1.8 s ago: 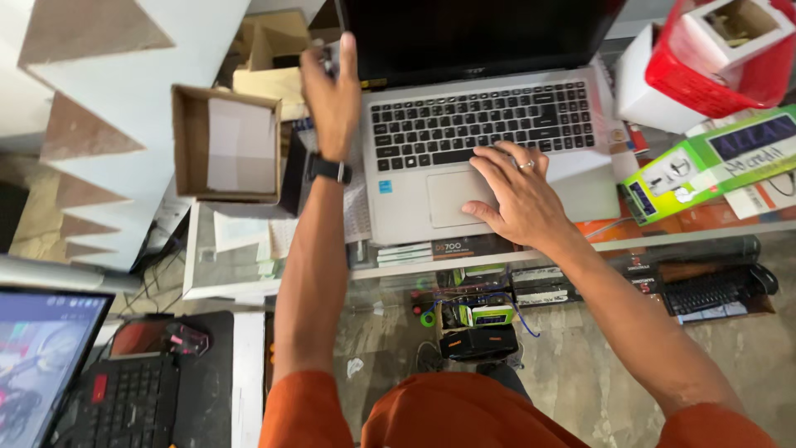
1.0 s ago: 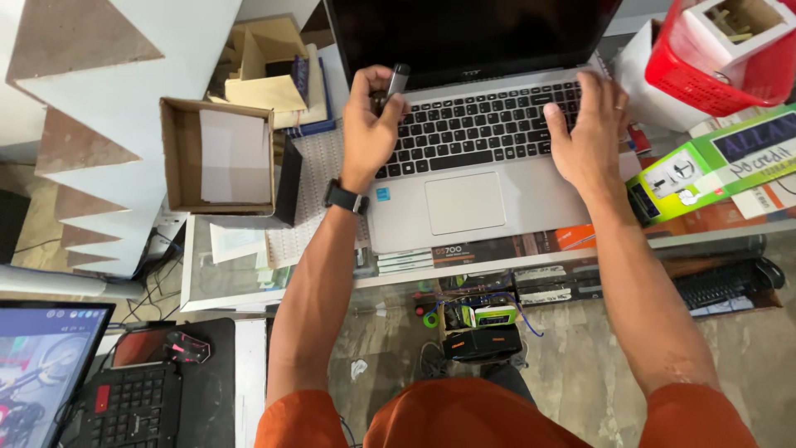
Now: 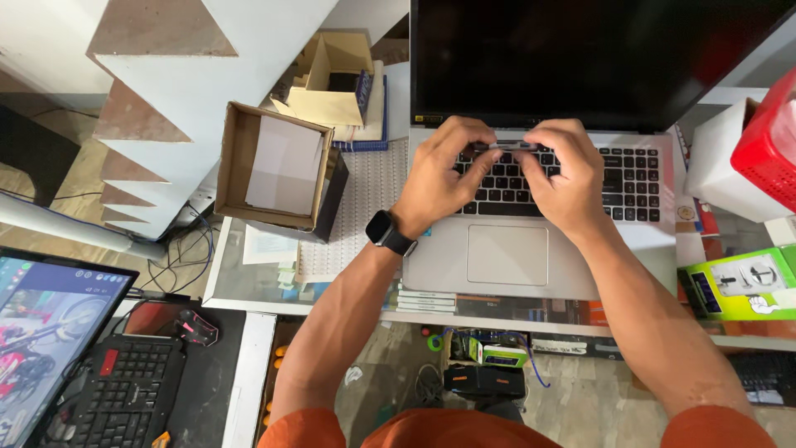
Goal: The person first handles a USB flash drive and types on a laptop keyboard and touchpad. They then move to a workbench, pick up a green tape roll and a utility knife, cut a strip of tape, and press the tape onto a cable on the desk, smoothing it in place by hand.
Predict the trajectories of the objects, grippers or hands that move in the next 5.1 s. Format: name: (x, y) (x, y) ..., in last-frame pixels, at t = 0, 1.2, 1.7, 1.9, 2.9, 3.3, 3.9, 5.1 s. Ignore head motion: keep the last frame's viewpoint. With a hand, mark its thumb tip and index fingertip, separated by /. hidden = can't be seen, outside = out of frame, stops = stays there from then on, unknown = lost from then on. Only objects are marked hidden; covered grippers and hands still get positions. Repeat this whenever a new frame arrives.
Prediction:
silver and black USB flash drive: (506, 146) (514, 146) (528, 144) (518, 149) (538, 143) (558, 132) (526, 144) hidden
left hand: (497, 157)/(491, 141) (493, 154)/(492, 137) (487, 157)/(486, 147) (480, 156)/(485, 147) (476, 147)/(483, 132) (455, 137)/(471, 121) (500, 170)/(501, 128) (512, 178)/(514, 146)
right hand: (518, 149)/(530, 137) (522, 148)/(529, 135) (545, 143)/(539, 139) (538, 146)/(536, 142) (540, 149)/(548, 160) (552, 139)/(567, 125) (526, 150)/(543, 140) (519, 168)/(508, 148)

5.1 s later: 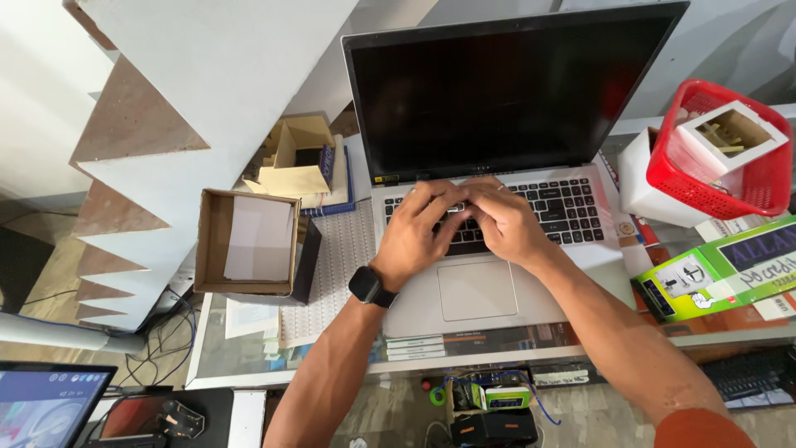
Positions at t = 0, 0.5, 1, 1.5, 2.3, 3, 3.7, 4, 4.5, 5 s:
silver and black USB flash drive: hidden (417, 194) (425, 191) (448, 218) (459, 223) (445, 212) (353, 213) (359, 228) (369, 249) (372, 249)
left hand: (466, 214)/(461, 188) (423, 193)/(418, 179) (430, 203)/(429, 182) (464, 251)/(448, 206) (455, 231)/(459, 206) (445, 216)/(437, 208) (350, 227)/(354, 200) (349, 253)/(361, 229) (354, 266)/(367, 242) (361, 258)/(367, 241)
right hand: (474, 205)/(460, 190) (471, 198)/(471, 188) (471, 198)/(472, 182) (479, 197)/(473, 182) (511, 212)/(516, 191) (484, 287)/(492, 251) (496, 275)/(506, 246) (497, 276)/(503, 248) (470, 282)/(476, 254) (384, 284)/(379, 225)

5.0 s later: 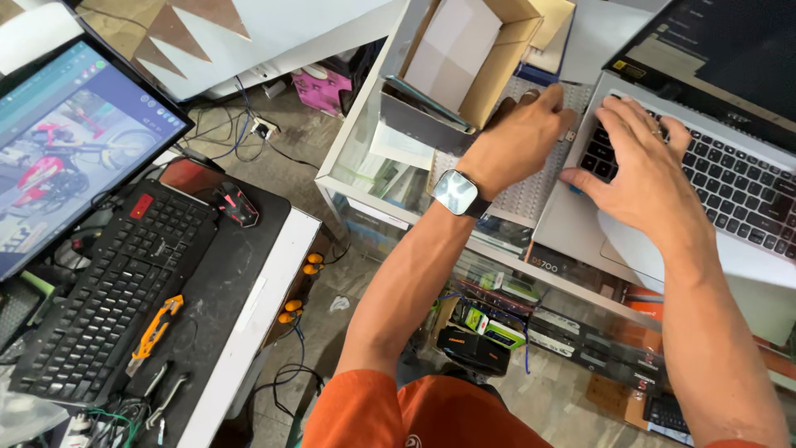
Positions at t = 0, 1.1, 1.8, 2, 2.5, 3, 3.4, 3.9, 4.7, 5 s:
silver and black USB flash drive: (562, 133) hidden (532, 121) stops
left hand: (543, 137)/(566, 122) (558, 142)/(566, 128) (608, 157)/(619, 125) (665, 184)/(665, 123) (683, 196)/(679, 118) (677, 214)/(677, 188) (688, 224)/(683, 200) (694, 223)/(686, 195) (683, 224)/(683, 209) (683, 222)/(684, 201)
right hand: (564, 177)/(602, 110) (557, 188)/(620, 81) (657, 235)/(674, 204) (657, 247)/(679, 212) (656, 252)/(691, 213) (656, 284)/(695, 241) (662, 278)/(691, 241) (661, 292)/(678, 253) (661, 282)/(684, 256) (659, 286)/(676, 269)

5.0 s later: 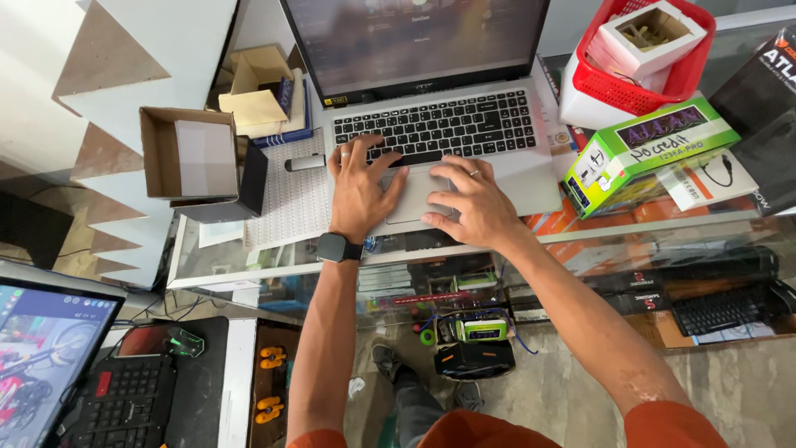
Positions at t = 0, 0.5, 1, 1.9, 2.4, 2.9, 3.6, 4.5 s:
right hand: (425, 220)/(434, 202) (421, 222)/(429, 191) (421, 216)/(434, 184) (422, 214)/(433, 181) (423, 213)/(438, 180) (421, 231)/(424, 195) (421, 223)/(430, 193) (429, 201)/(450, 191)

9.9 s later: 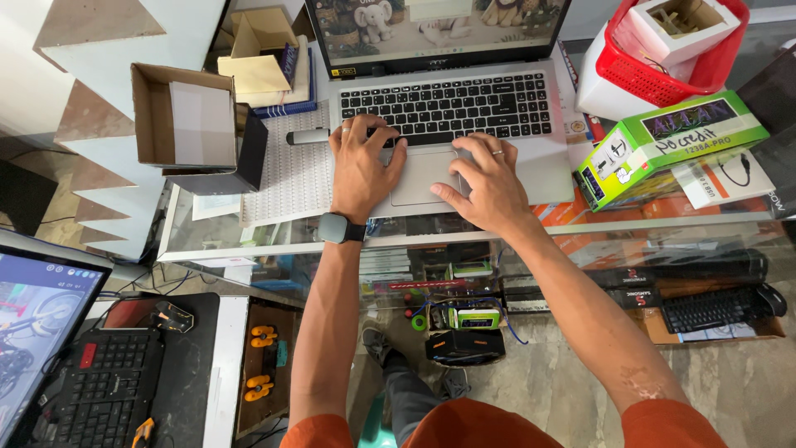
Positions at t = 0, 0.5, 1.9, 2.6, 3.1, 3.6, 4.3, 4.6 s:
right hand: (433, 193)/(454, 176) (431, 195)/(450, 172) (433, 195)/(451, 173) (444, 183)/(450, 170) (432, 183)/(450, 155) (423, 188)/(440, 168) (428, 180)/(450, 172) (428, 184)/(446, 163)

